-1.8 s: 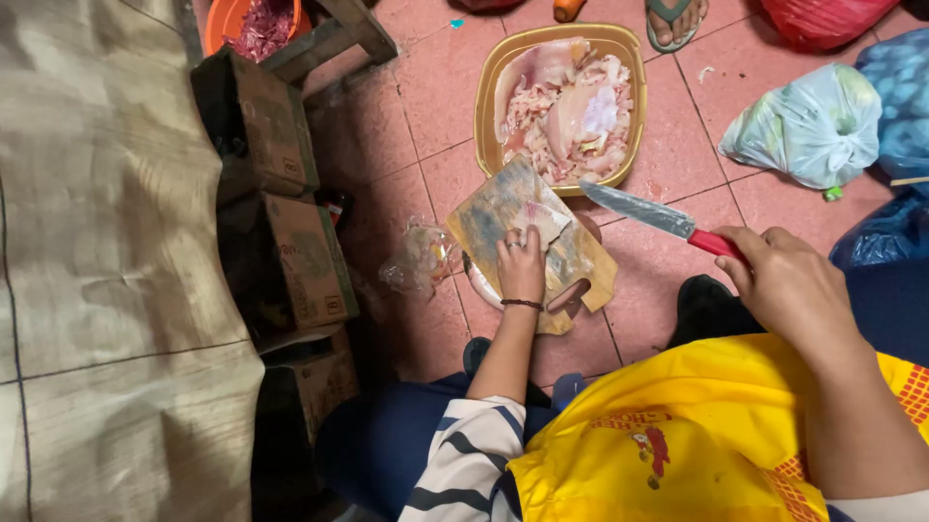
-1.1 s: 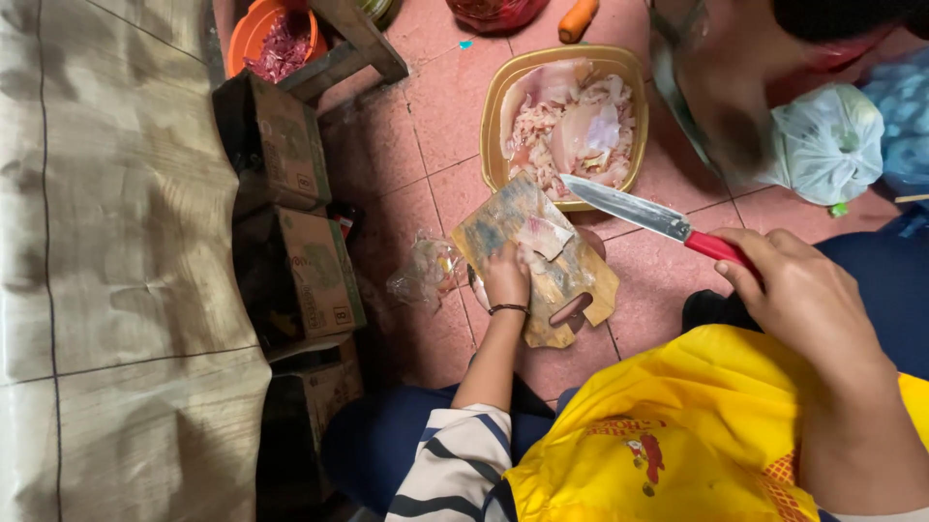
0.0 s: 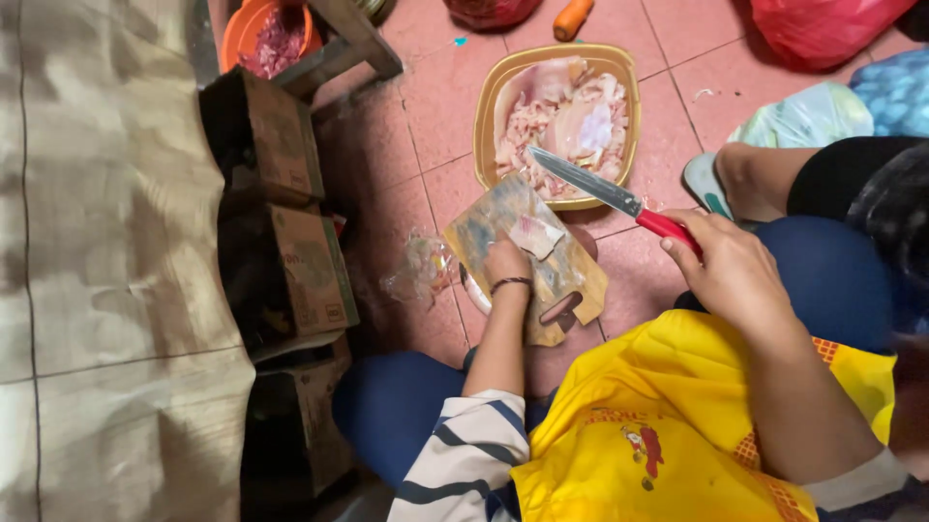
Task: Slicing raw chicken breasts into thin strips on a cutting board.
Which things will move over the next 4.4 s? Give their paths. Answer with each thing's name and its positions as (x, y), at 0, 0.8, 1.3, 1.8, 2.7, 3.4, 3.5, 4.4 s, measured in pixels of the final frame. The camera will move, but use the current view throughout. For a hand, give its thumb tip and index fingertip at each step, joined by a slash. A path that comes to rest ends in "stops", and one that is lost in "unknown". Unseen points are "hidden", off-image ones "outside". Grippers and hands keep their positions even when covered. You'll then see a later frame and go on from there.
red-handled knife: (618, 200) (570, 227) (547, 271) (534, 276) (536, 265) (533, 278) (543, 284) (540, 290)
small raw chicken piece: (536, 236) (545, 251) (509, 251) (503, 254) (501, 248) (501, 251) stops
left hand: (512, 247)/(505, 239) (538, 249)/(527, 228) (518, 253)/(503, 242) (518, 252)/(507, 243) (512, 250)/(502, 241) (510, 250)/(500, 242) stops
right hand: (670, 245)/(669, 218) (599, 281)/(607, 278) (591, 319)/(589, 316) (572, 326)/(573, 316) (550, 312)/(573, 311) (554, 324)/(571, 321) (579, 343)/(588, 333) (572, 341)/(582, 332)

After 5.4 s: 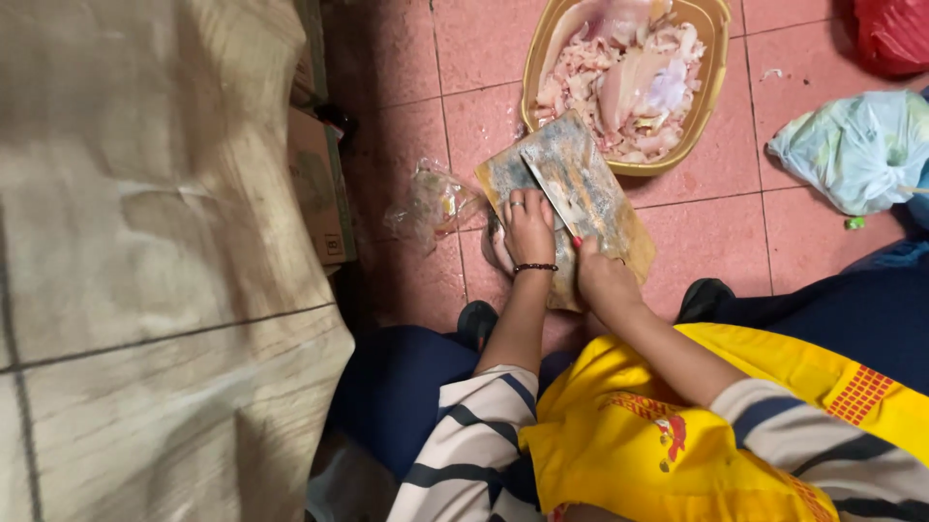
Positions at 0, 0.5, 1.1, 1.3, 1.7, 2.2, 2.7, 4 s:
red-handled knife: (556, 206) (581, 243) (573, 245) (587, 243) (559, 221) (588, 241) (589, 232) (594, 240)
small raw chicken piece: (552, 207) (554, 212) (548, 208) (554, 212) (552, 206) (553, 214) (570, 212) (569, 201)
left hand: (546, 202)/(540, 201) (546, 205)/(539, 208) (544, 202)/(532, 203) (540, 203)/(534, 207) (541, 199)/(534, 201) (541, 209)/(529, 205) (564, 216)/(559, 202) (564, 219)/(557, 205)
right hand: (592, 270)/(596, 258) (600, 298)/(614, 275) (602, 310)/(621, 273) (618, 309)/(624, 301) (593, 293)/(600, 261) (615, 293)/(619, 287) (607, 286)/(621, 285) (615, 300)/(639, 294)

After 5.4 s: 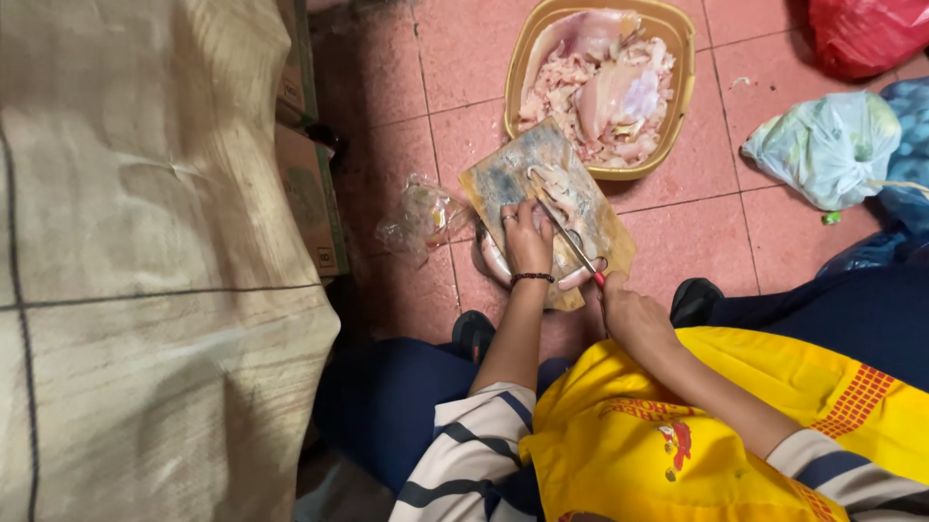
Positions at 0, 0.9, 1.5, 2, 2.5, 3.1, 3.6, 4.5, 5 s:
red-handled knife: (575, 244) (570, 247) (582, 265) (573, 241) (569, 246) (583, 250) (621, 269) (792, 102) (770, 110)
small raw chicken piece: (555, 207) (554, 204) (554, 204) (551, 199) (552, 199) (556, 202) (564, 193) (577, 175) hidden
left hand: (547, 223)/(536, 204) (542, 223)/(532, 210) (539, 220)/(529, 209) (542, 229)/(532, 215) (545, 229)/(533, 216) (541, 232)/(529, 219) (542, 227)/(531, 215) (584, 183)/(578, 174) (607, 60)/(594, 14)
right hand: (615, 301)/(617, 285) (608, 302)/(610, 298) (614, 327)/(619, 313) (603, 304)/(620, 289) (602, 292)/(610, 288) (603, 295)/(620, 295) (673, 318)/(675, 305) (843, 146)/(850, 148) (824, 152)/(823, 147)

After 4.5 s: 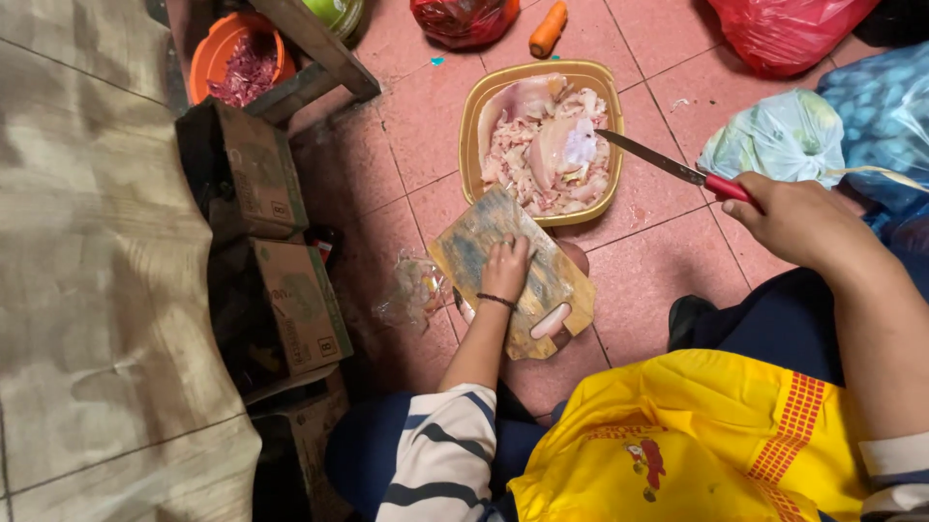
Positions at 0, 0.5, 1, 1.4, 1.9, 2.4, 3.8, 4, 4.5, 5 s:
red-handled knife: (678, 168) (661, 177) (656, 176) (659, 177) (625, 185) (623, 158) (592, 230) (591, 230) (574, 247) (567, 260)
large raw chicken breast: (562, 148) (562, 148) (562, 148) (561, 157) (550, 123) (512, 126) (499, 273) (490, 242) (501, 254) (503, 249)
left hand: (530, 250)/(522, 243) (522, 144)/(502, 109) (567, 146)/(572, 142) (548, 175)/(533, 169) (542, 127)/(523, 122) (505, 142)/(490, 121) (507, 256)/(493, 240) (490, 256)/(473, 241) (471, 253)/(472, 235) (500, 232)/(484, 216)
right hand: (729, 205)/(743, 201) (714, 212)/(718, 203) (706, 213)/(712, 207) (712, 214)/(717, 205) (674, 202)/(671, 207) (669, 188)/(670, 192) (643, 276)/(648, 264) (642, 277)/(648, 266) (616, 291)/(625, 279) (611, 298)/(620, 290)

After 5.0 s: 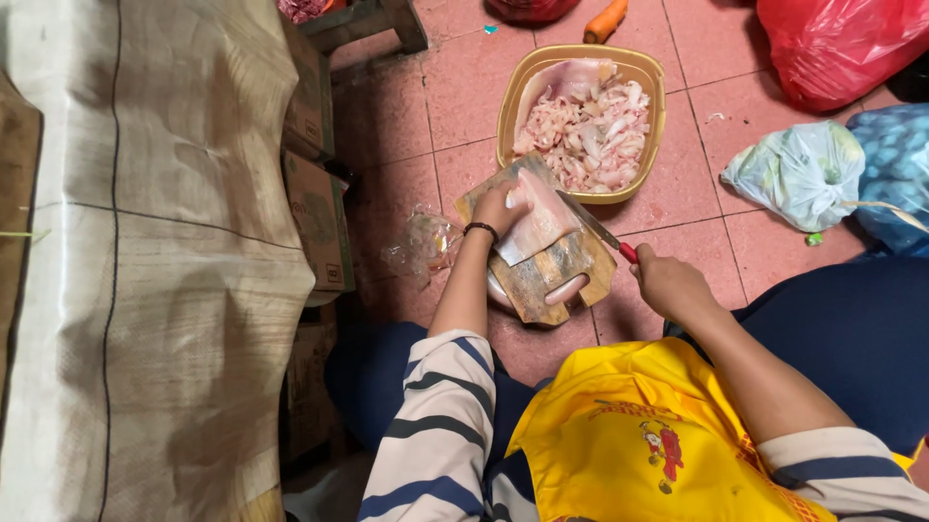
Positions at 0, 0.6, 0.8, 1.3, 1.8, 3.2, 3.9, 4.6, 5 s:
red-handled knife: (601, 231) (610, 226) (609, 226) (609, 231) (609, 237) (526, 248) (534, 240) (536, 233) (533, 249)
left hand: (531, 206)/(517, 190) (510, 237)/(491, 229) (531, 279)/(528, 277) (525, 235)/(499, 223) (537, 216)/(517, 212) (514, 239)/(499, 220) (524, 245)/(505, 218) (535, 257)/(507, 227) (535, 262)/(513, 226)
right hand: (638, 269)/(646, 266) (645, 264)/(653, 264) (644, 265)/(654, 264) (641, 267)/(654, 270) (640, 268)/(650, 270) (569, 283)/(562, 266) (568, 286)/(574, 283) (570, 268)/(582, 268) (566, 296)/(574, 295)

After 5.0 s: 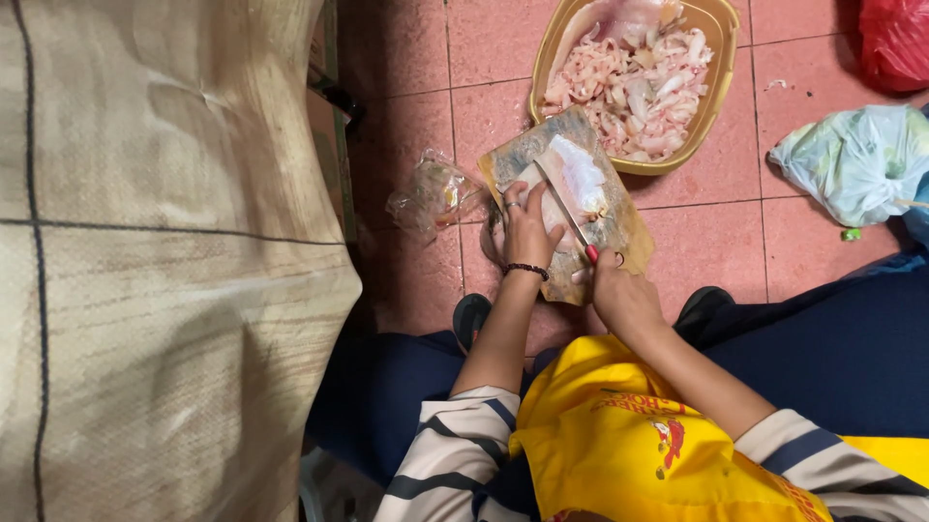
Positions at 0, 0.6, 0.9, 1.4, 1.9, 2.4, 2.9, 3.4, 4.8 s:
red-handled knife: (568, 215) (565, 222) (559, 209) (564, 203) (554, 197) (569, 207) (548, 179) (544, 179) (573, 223)
large raw chicken breast: (565, 187) (562, 184) (564, 181) (564, 181) (562, 178) (563, 175) (562, 173) (559, 170) (554, 167)
left hand: (564, 228)/(543, 185) (561, 226)/(540, 184) (558, 223)/(537, 182) (558, 221)/(538, 182) (555, 219)/(536, 179) (559, 218)/(535, 179) (559, 222)/(537, 181) (555, 215)/(532, 175) (553, 211)/(529, 174)
right hand: (600, 270)/(606, 269) (602, 289)/(610, 258) (600, 277)/(596, 252) (600, 261)/(606, 252) (593, 257)/(596, 234) (602, 260)/(614, 254) (585, 223)/(589, 224) (577, 221)/(584, 215) (616, 295)/(622, 281)

